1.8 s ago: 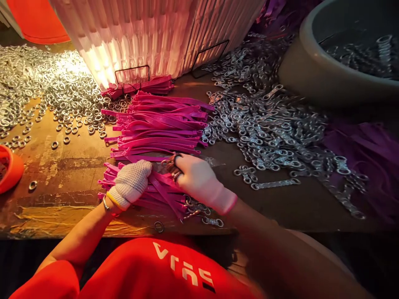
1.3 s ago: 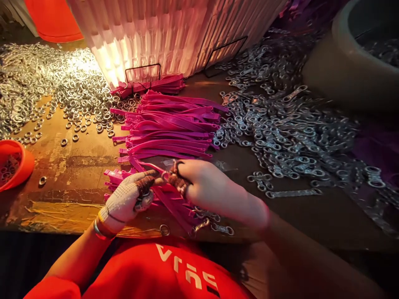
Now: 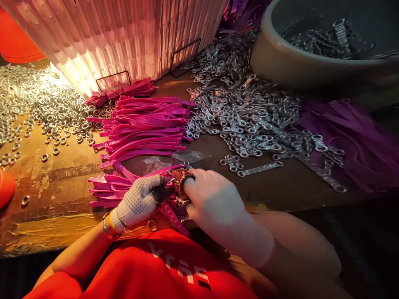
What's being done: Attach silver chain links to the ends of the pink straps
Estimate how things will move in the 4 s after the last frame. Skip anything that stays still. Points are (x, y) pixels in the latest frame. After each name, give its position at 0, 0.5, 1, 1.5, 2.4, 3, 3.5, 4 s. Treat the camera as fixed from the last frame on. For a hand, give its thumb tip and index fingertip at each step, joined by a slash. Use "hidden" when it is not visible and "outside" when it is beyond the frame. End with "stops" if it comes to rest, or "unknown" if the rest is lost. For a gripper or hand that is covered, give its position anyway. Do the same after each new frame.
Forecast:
pink strap: (170, 212) (173, 217) (147, 182) (139, 188) (139, 188) hidden hidden hidden
silver chain link: (178, 191) (180, 199) (194, 191) (188, 184) hidden hidden hidden hidden
silver chain link: hidden hidden (232, 160) (226, 159) (180, 231) (177, 195) (186, 189) (180, 195)
left hand: (171, 189)/(174, 193) (181, 191)/(172, 203) (114, 181)/(119, 168) (138, 235)/(145, 231) (176, 219)/(171, 229) (182, 183)/(172, 197) (187, 179)/(175, 194) (187, 183)/(177, 192)
right hand: (191, 193)/(187, 193) (190, 198)/(188, 204) (211, 187)/(204, 179) (232, 162)/(232, 171) (184, 216)/(177, 218) (187, 200)/(188, 199) (192, 195)/(190, 194) (185, 204)/(188, 200)

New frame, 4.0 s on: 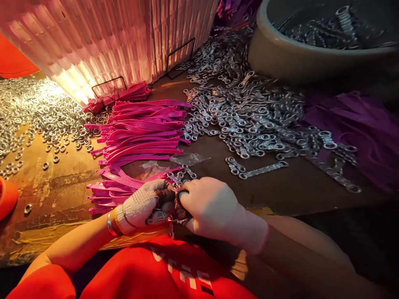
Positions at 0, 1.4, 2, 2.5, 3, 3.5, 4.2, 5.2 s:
pink strap: hidden (147, 203) (166, 224) (162, 219) (164, 224) (148, 196) hidden hidden
silver chain link: (175, 203) (166, 227) (160, 200) (175, 203) (173, 209) (190, 201) hidden hidden
silver chain link: hidden hidden hidden hidden hidden hidden (226, 159) (173, 188)
left hand: (183, 190)/(174, 200) (127, 176)/(133, 168) (160, 193)/(154, 207) (170, 191)/(165, 202) (171, 200)/(167, 210) (114, 196)/(123, 182) (163, 181)/(171, 177) (169, 180)/(166, 188)
right hand: (183, 211)/(186, 206) (175, 219)/(175, 223) (170, 196)/(173, 207) (193, 202)/(182, 200) (192, 208)/(187, 212) (199, 199)/(197, 198) (235, 162)/(228, 166) (181, 194)/(173, 185)

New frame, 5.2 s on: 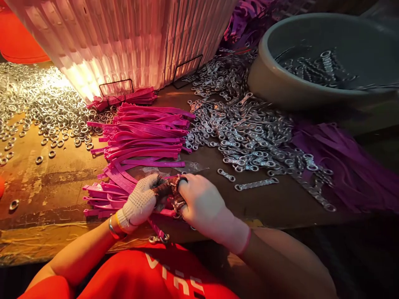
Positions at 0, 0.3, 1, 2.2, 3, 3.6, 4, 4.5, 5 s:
pink strap: hidden hidden (176, 169) (165, 210) (164, 218) (162, 197) (161, 181) hidden hidden
silver chain link: (175, 194) (181, 180) (191, 172) (180, 205) (180, 202) (183, 197) (190, 183) hidden hidden
silver chain link: (226, 175) (226, 175) (226, 175) (226, 175) (226, 175) (226, 175) (222, 168) (185, 184) (195, 176)
left hand: (174, 186)/(169, 193) (174, 173)/(171, 179) (180, 169)/(179, 175) (164, 186)/(169, 189) (171, 191)/(175, 193) (157, 197)/(161, 199) (153, 169)/(162, 171) (170, 200)/(181, 178) (192, 183)/(188, 176)
right hand: (182, 201)/(175, 192) (185, 179)/(185, 186) (201, 177)/(188, 172) (184, 187)/(185, 190) (197, 195)/(186, 187) (194, 204)/(190, 201) (228, 170)/(222, 168) (192, 180)/(176, 169) (194, 171)/(189, 165)

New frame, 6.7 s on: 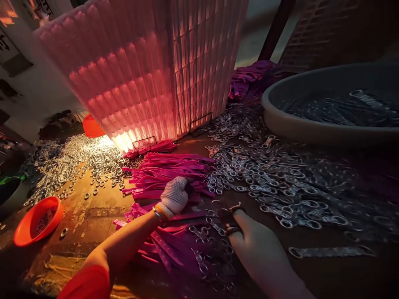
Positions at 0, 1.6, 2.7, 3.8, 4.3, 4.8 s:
pink strap: (178, 193) (179, 230) hidden hidden hidden hidden
pink strap: hidden hidden hidden (184, 202) (177, 265) (182, 273)
silver chain link: (223, 211) (206, 244) hidden hidden hidden hidden
silver chain link: hidden hidden (216, 205) (213, 215) (197, 248) (197, 253)
right hand: (234, 229)/(222, 220) (217, 258)/(211, 253) (224, 214)/(206, 205) (227, 229)/(216, 222) (218, 245)/(207, 239) (219, 256)/(206, 245)

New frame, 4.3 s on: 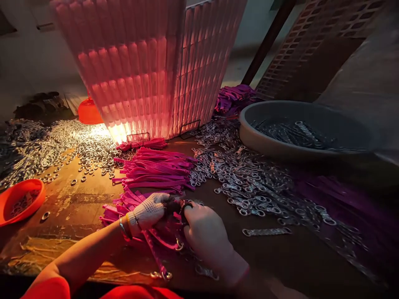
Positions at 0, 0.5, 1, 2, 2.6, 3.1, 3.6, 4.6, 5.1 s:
pink strap: (161, 238) (164, 244) (162, 209) hidden hidden hidden hidden hidden hidden
pink strap: hidden hidden hidden hidden hidden hidden hidden (176, 192) (165, 234)
silver chain link: hidden hidden hidden (218, 186) (216, 193) (177, 205) (175, 220) (192, 192) (184, 202)
left hand: (179, 205)/(174, 212) (173, 221)/(177, 222) (150, 212)/(149, 212) (167, 200)/(168, 206) (164, 204)/(167, 206) (175, 210)/(172, 202) (170, 211)/(168, 213) (181, 181)/(178, 185) (182, 191)/(173, 200)
right hand: (194, 222)/(186, 219) (195, 230)/(185, 223) (189, 237)/(186, 233) (222, 188)/(220, 191) (227, 197)/(219, 195) (175, 209)/(165, 199) (181, 220)/(171, 208) (201, 198)/(193, 194) (192, 207)/(186, 208)

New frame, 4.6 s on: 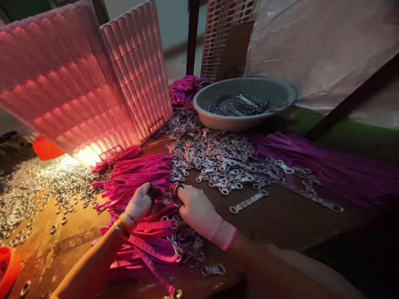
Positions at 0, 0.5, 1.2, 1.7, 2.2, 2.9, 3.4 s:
pink strap: (156, 207) (152, 265) (160, 274) (145, 230) (147, 239) hidden hidden
silver chain link: (174, 197) (167, 214) (173, 249) (177, 225) hidden hidden hidden
silver chain link: hidden hidden hidden hidden (191, 186) (167, 238) (174, 208)
left hand: (161, 191)/(159, 195) (159, 205)/(155, 217) (165, 237)/(166, 243) (126, 224)/(129, 223) (139, 220)/(149, 217) (156, 242)/(155, 241) (159, 211)/(155, 210)
right hand: (184, 201)/(176, 198) (177, 214)/(173, 217) (183, 234)/(173, 233) (188, 230)/(184, 227) (198, 190)/(195, 190) (167, 240)/(161, 243) (181, 220)/(173, 220)

